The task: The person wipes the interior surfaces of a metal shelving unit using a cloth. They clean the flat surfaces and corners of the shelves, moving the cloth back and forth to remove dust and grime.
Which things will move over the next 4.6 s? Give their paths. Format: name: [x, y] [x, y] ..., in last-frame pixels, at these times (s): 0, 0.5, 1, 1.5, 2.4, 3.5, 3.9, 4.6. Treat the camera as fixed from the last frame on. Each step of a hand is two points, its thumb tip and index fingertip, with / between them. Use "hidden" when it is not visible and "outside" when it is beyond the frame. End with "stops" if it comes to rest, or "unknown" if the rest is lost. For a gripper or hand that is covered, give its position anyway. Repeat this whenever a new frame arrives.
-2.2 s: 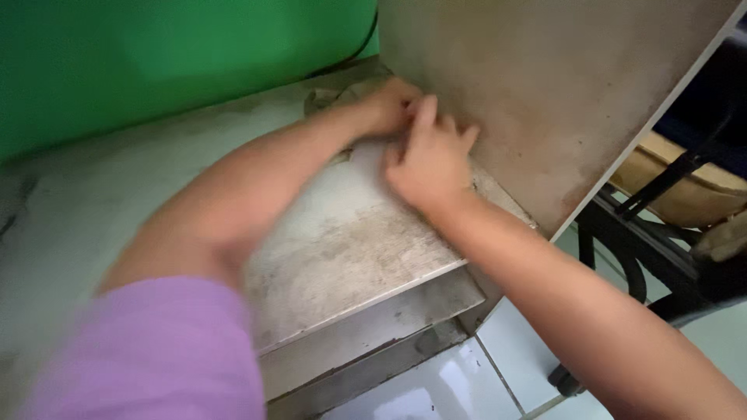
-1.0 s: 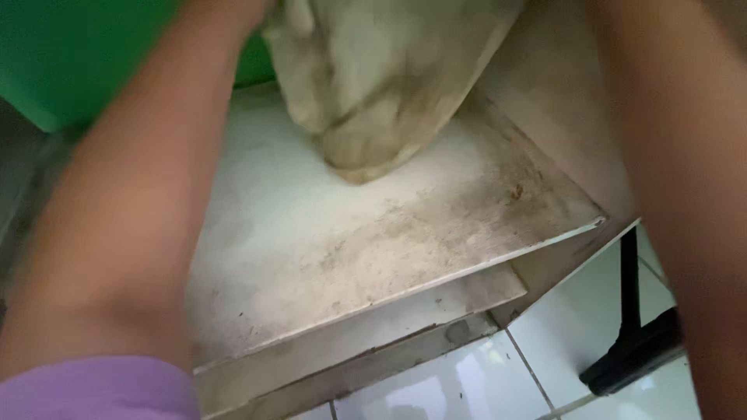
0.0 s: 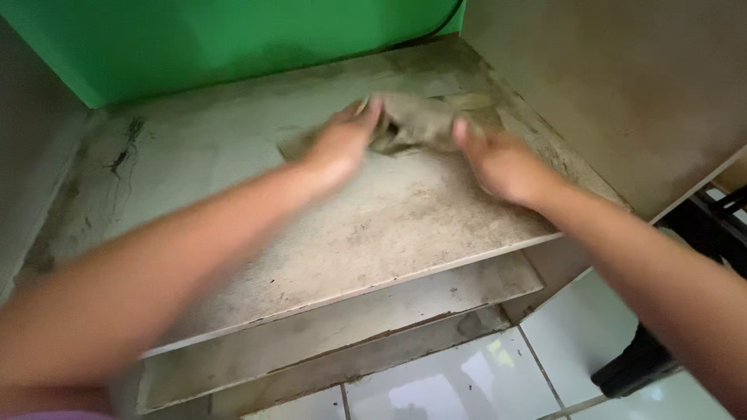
dirty beige cloth: [414, 123] [484, 36] [438, 54] [506, 119] [447, 153] [488, 131] [470, 157] [461, 236]
left hand: [379, 106]/[373, 103] [403, 68]/[377, 35] [410, 134]/[393, 93] [402, 136]/[392, 90] [398, 137]/[384, 88] [432, 177]/[413, 134] [436, 201]/[393, 154] [420, 168]/[372, 137]
right hand: [456, 128]/[470, 149] outside [460, 86]/[450, 47] [542, 156]/[540, 119] [410, 173]/[423, 114] [480, 189]/[456, 136] [471, 139]/[448, 118] [481, 247]/[438, 237]

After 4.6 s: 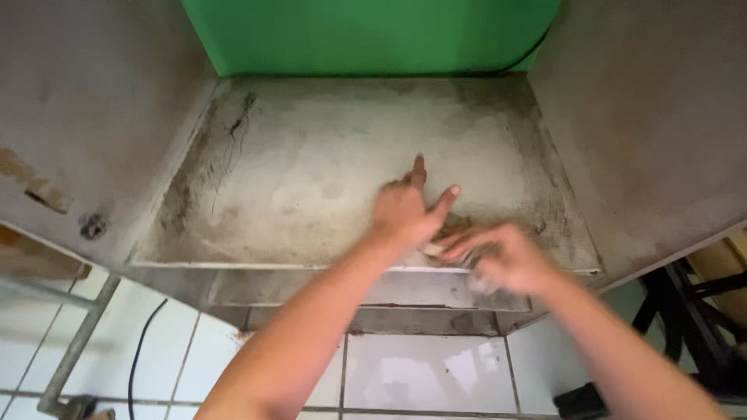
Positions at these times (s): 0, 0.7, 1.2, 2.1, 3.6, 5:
dirty beige cloth: [467, 247] [474, 92] [445, 193] [457, 98] [435, 236] [312, 186]
left hand: [449, 183]/[417, 148] [416, 173]/[403, 138] [421, 164]/[407, 121] [415, 155]/[393, 131] [425, 224]/[414, 187] [285, 273]/[257, 251]
right hand: [481, 261]/[449, 243] [445, 95]/[465, 74] [446, 167]/[423, 170] [446, 88]/[460, 87] [439, 254]/[429, 232] [269, 193]/[277, 184]

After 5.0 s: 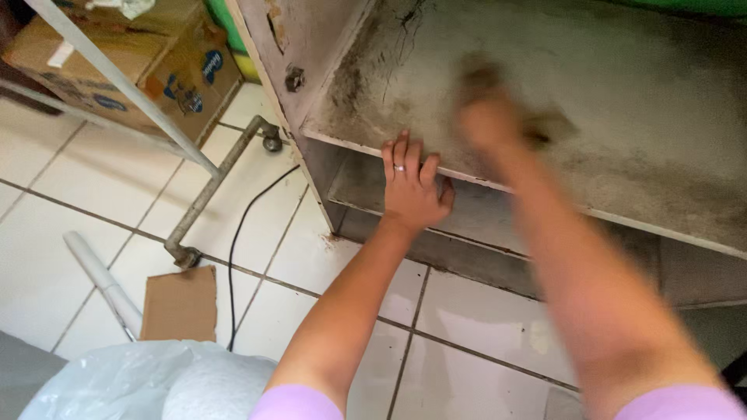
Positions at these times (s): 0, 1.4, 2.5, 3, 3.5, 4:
dirty beige cloth: [496, 96] [498, 173] outside outside outside outside
left hand: [443, 180]/[433, 148] [343, 174]/[333, 120] [594, 230]/[675, 189] [640, 240]/[687, 193] [723, 217]/[694, 164] [713, 212]/[689, 157]
right hand: [450, 93]/[452, 88] [515, 197]/[502, 164] outside/[741, 229] outside outside outside

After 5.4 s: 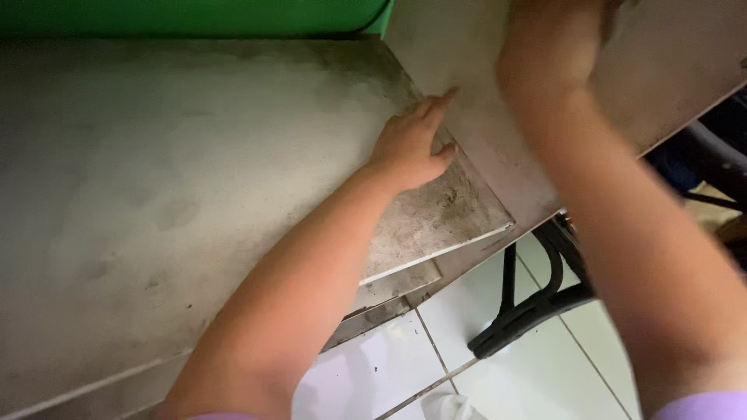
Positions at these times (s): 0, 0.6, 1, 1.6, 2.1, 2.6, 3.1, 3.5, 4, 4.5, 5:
dirty beige cloth: [612, 19] [585, 145] [571, 215] [638, 94] [520, 200] [450, 179] outside [574, 91] [516, 105] [476, 115] [481, 131]
left hand: [450, 150]/[450, 88] [502, 184]/[527, 118] [542, 168]/[534, 118] [624, 150]/[640, 99] [520, 229]/[518, 181] [444, 165]/[441, 149] outside [551, 155]/[593, 116] outside [453, 162]/[486, 127] unknown
right hand: [510, 51]/outside [633, 150]/[628, 108] [513, 239]/[511, 208] [633, 95]/[692, 34] [488, 244]/[503, 215] [525, 187]/[506, 138] [420, 214]/[418, 176] [422, 211]/[421, 184] [427, 207]/[411, 180] [425, 205]/[411, 189] [419, 198]/[399, 167]

